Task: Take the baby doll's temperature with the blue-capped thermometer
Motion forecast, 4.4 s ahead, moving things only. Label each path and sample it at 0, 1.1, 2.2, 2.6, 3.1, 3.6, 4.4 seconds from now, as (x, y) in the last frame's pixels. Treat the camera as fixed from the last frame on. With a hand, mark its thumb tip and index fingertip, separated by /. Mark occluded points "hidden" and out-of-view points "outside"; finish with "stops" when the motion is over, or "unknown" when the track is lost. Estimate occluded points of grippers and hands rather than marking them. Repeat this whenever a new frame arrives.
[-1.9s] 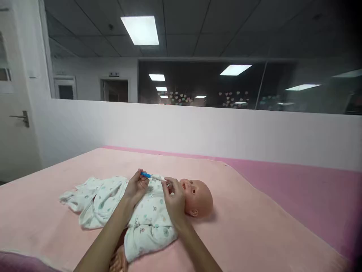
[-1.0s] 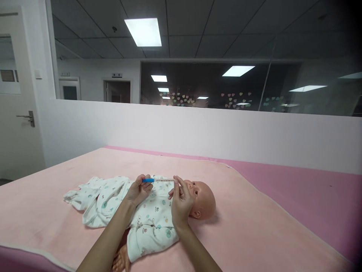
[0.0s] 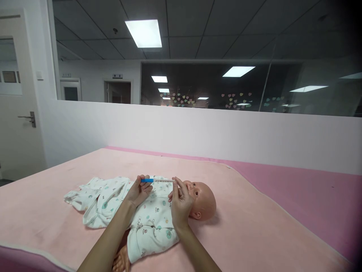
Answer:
blue-capped thermometer: (157, 181) (155, 176) (192, 148) (170, 172) hidden hidden (210, 242)
left hand: (140, 175)/(142, 179) (139, 171)/(141, 172) (139, 171)/(145, 169) (141, 171)/(148, 170) (170, 199)/(172, 195) (167, 194)/(171, 195) (165, 185)/(167, 189)
right hand: (174, 184)/(174, 178) (171, 176)/(167, 174) (189, 155)/(179, 156) (195, 159)/(183, 163) unknown

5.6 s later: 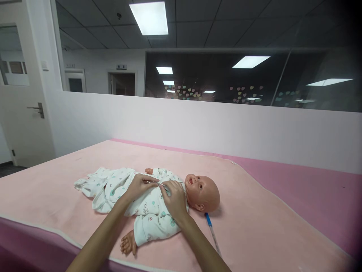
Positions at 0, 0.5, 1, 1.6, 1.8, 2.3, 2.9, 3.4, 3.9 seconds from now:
left hand: (158, 184)/(159, 181) (158, 183)/(160, 183) (159, 181)/(157, 184) (158, 185)/(159, 186) (159, 183)/(159, 185) (160, 189)/(161, 184) (158, 185)/(160, 184) (155, 189)/(156, 186) (143, 189)/(144, 190)

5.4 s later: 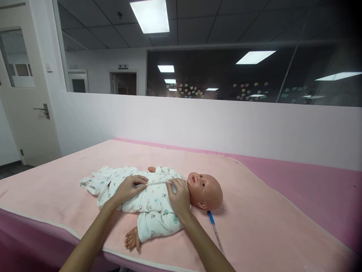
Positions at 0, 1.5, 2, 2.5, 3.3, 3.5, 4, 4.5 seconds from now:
blue-capped thermometer: (216, 230) (216, 230) hidden hidden (170, 172) hidden hidden hidden
left hand: (147, 185)/(148, 187) (175, 179)/(170, 184) (169, 168)/(163, 175) (170, 168)/(165, 176) (171, 171)/(167, 178) (165, 168)/(167, 171) (165, 170)/(162, 173) (164, 172)/(158, 179)
right hand: (169, 183)/(167, 185) (216, 226)/(215, 221) unknown

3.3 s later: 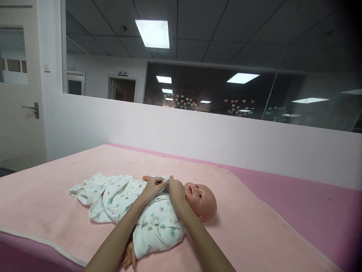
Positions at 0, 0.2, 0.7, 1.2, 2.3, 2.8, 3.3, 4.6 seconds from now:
blue-capped thermometer: (167, 181) hidden hidden hidden hidden hidden (45, 15) hidden
left hand: (168, 180)/(163, 187) (161, 177)/(163, 180) (161, 179)/(157, 182) (160, 181)/(153, 188) stops
right hand: (167, 184)/(170, 181) (169, 188)/(169, 186) (175, 195)/(169, 198) (197, 189)/(192, 189) (203, 184)/(198, 186) (204, 184)/(199, 186) (204, 185)/(198, 183) (204, 184)/(199, 188)

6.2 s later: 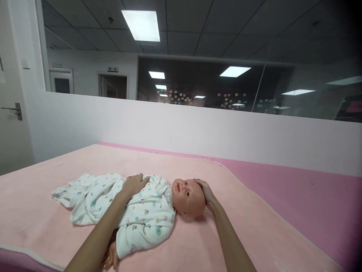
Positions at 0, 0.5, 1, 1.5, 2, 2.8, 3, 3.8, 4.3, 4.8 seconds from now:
right hand: (194, 179)/(191, 183) (193, 178)/(189, 174) (194, 179)/(191, 183) (193, 177)/(192, 171) (193, 178)/(189, 182) (193, 178)/(188, 181) (193, 178)/(187, 180) (193, 178)/(189, 182) (193, 177)/(189, 178) unknown

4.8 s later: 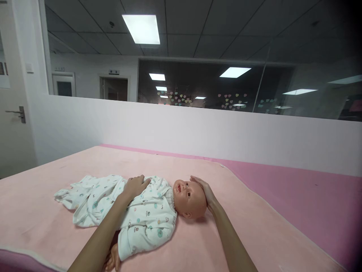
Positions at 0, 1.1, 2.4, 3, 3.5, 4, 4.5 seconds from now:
left hand: (150, 179)/(144, 185) (150, 179)/(144, 185) (162, 192)/(162, 190) (155, 177)/(155, 182) (156, 178)/(156, 188) (141, 181)/(142, 177) (141, 183)/(137, 181)

